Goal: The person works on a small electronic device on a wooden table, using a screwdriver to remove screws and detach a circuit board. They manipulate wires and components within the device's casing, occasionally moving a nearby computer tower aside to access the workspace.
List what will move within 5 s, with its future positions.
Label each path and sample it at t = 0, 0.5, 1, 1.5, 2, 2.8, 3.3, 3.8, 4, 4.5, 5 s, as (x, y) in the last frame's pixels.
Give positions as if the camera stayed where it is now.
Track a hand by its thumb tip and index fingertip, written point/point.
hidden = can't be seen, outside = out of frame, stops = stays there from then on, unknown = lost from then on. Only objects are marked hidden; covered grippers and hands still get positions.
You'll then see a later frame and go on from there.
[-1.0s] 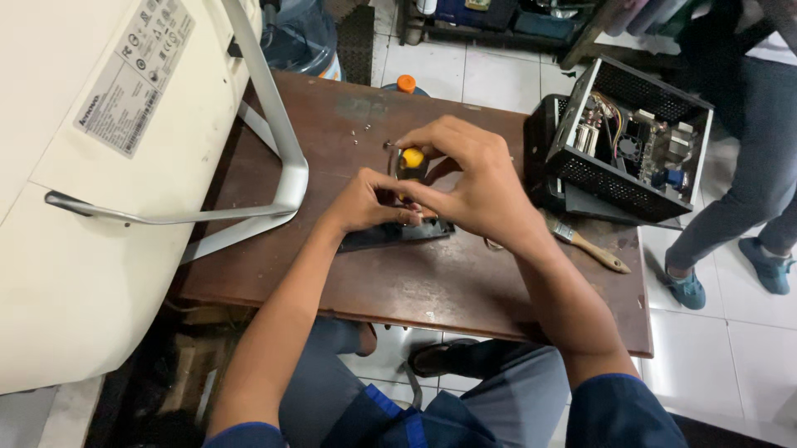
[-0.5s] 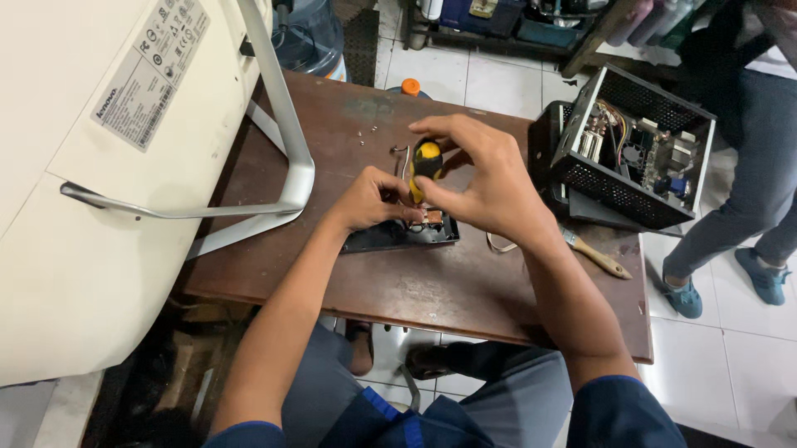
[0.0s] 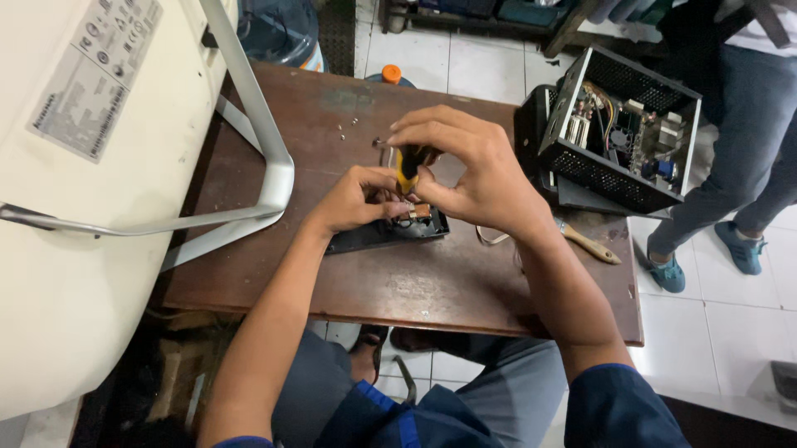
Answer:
yellow and black screwdriver: (407, 171) (419, 154) (383, 129) (358, 121) (355, 109) (371, 113) (377, 116) (395, 122) (397, 122) (405, 132) (403, 134)
small orange circuit board with wire: (417, 212) (417, 212) (417, 212) (415, 216) hidden hidden (411, 206) (411, 206) (408, 210) (427, 155) (404, 180)
left hand: (412, 213)/(410, 203) (406, 190)/(412, 186) (394, 174)/(402, 169) (382, 162)/(389, 158) (374, 151)/(382, 146) (381, 157)/(386, 151) (378, 154)/(385, 150) (385, 161)/(393, 155) (387, 163)/(394, 156) (382, 166)/(391, 160) (381, 170)/(389, 163)
right hand: (415, 170)/(391, 146) (424, 207)/(433, 195) (411, 194)/(411, 172) (399, 217)/(400, 208) (391, 212)/(395, 209) (393, 211)/(396, 205) (398, 182)/(400, 176) (428, 171)/(429, 167) (422, 227)/(412, 208) (429, 156)/(431, 153) (414, 163)/(417, 157)

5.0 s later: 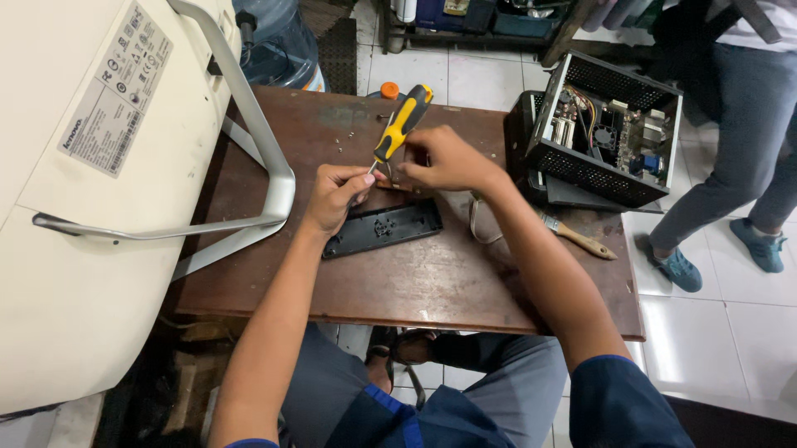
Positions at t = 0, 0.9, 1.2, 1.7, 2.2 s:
yellow and black screwdriver: (390, 142) (447, 165) (454, 194) (449, 220) (452, 223)
black rectangular plastic panel: (382, 228) (387, 229) (388, 233) (374, 193) (365, 176)
left hand: (373, 177)/(381, 170) (400, 234)/(390, 206) (396, 253)/(390, 216) (390, 199)/(383, 177) (336, 142)/(386, 170)
right hand: (403, 168)/(407, 163) (421, 170)/(454, 168) (432, 192)/(475, 198) (439, 216)/(464, 209) (555, 253)/(553, 229)

